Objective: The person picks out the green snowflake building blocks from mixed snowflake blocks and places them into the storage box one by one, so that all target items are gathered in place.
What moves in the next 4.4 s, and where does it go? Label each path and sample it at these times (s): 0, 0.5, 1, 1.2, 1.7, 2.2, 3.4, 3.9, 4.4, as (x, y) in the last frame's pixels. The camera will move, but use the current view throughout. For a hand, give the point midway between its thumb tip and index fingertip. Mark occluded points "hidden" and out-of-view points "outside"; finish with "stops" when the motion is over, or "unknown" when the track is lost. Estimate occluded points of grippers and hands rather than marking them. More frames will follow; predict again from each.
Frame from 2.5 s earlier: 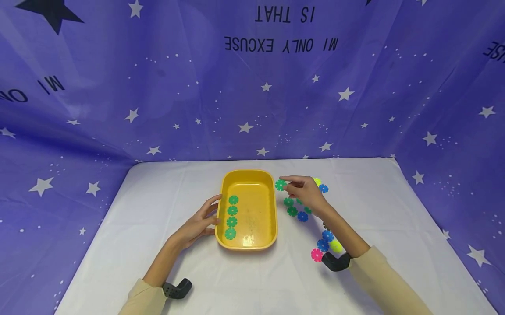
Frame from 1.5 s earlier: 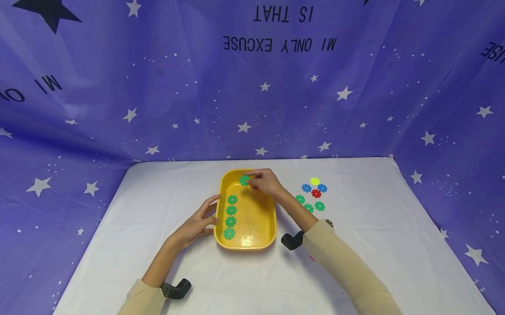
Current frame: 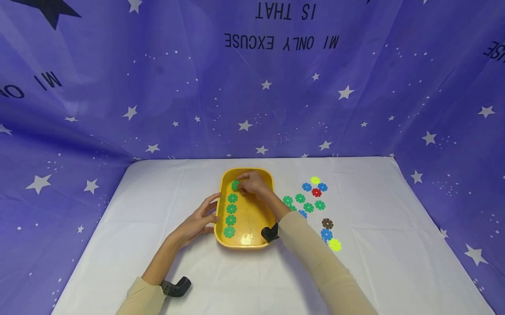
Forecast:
right hand: (235, 183) (234, 186) (238, 184) (238, 183) (260, 180) (314, 192) (322, 207) (322, 208) (314, 200)

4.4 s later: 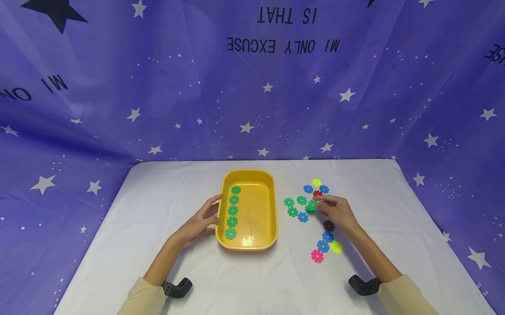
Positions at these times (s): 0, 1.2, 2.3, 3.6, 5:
green snowflake block: (313, 204) (245, 219) (242, 232) stops
right hand: (315, 202) (244, 217) (242, 231) (243, 232) (309, 207)

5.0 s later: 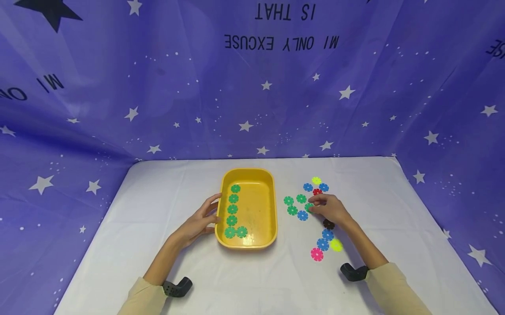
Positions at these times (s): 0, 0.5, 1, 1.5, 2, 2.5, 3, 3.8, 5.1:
green snowflake block: (309, 207) (310, 207) (300, 200) (271, 201) (250, 210) (245, 212) (244, 216) stops
right hand: (309, 206) (310, 208) (299, 200) (270, 200) (248, 209) (243, 211) (242, 216) (241, 216) (308, 199)

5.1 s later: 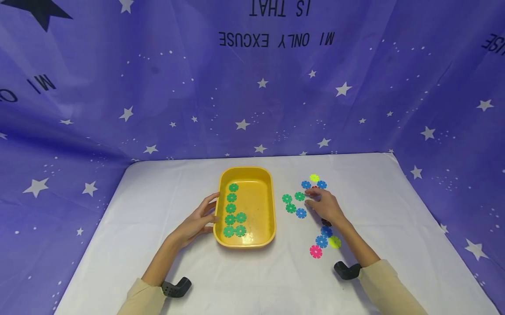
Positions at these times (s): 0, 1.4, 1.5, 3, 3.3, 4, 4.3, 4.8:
green snowflake block: (300, 196) (290, 189) (284, 187) (241, 201) (241, 203) stops
right hand: (306, 197) (291, 188) (286, 186) (241, 199) (241, 201) (241, 203) (240, 202) (250, 186)

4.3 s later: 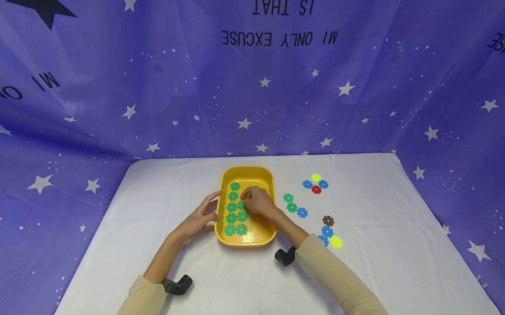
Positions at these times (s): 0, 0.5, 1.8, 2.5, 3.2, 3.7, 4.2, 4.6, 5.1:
green snowflake block: (292, 207) hidden (292, 207) (292, 206) (293, 207) (292, 207) (289, 207) (282, 192) (257, 191)
right hand: (241, 201) (251, 185) (291, 208) (292, 208) (292, 209) (292, 209) (290, 207) (281, 191) (257, 189)

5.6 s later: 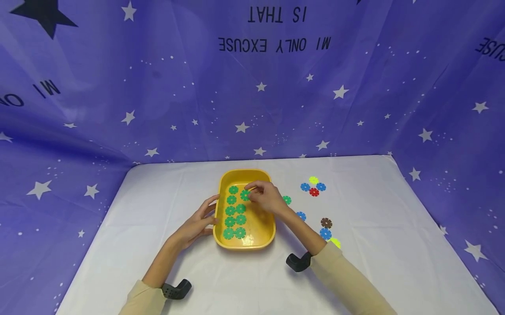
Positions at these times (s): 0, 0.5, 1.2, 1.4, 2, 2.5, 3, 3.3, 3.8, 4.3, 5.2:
green snowflake block: (286, 200) (286, 200) (286, 200) (286, 200) (286, 200) (286, 200) (286, 200) (286, 200) (286, 200) (286, 200) (266, 184)
right hand: (246, 194) (244, 194) (242, 196) (242, 196) (242, 197) (242, 197) (255, 186) (278, 186) (287, 198) (285, 201) (266, 182)

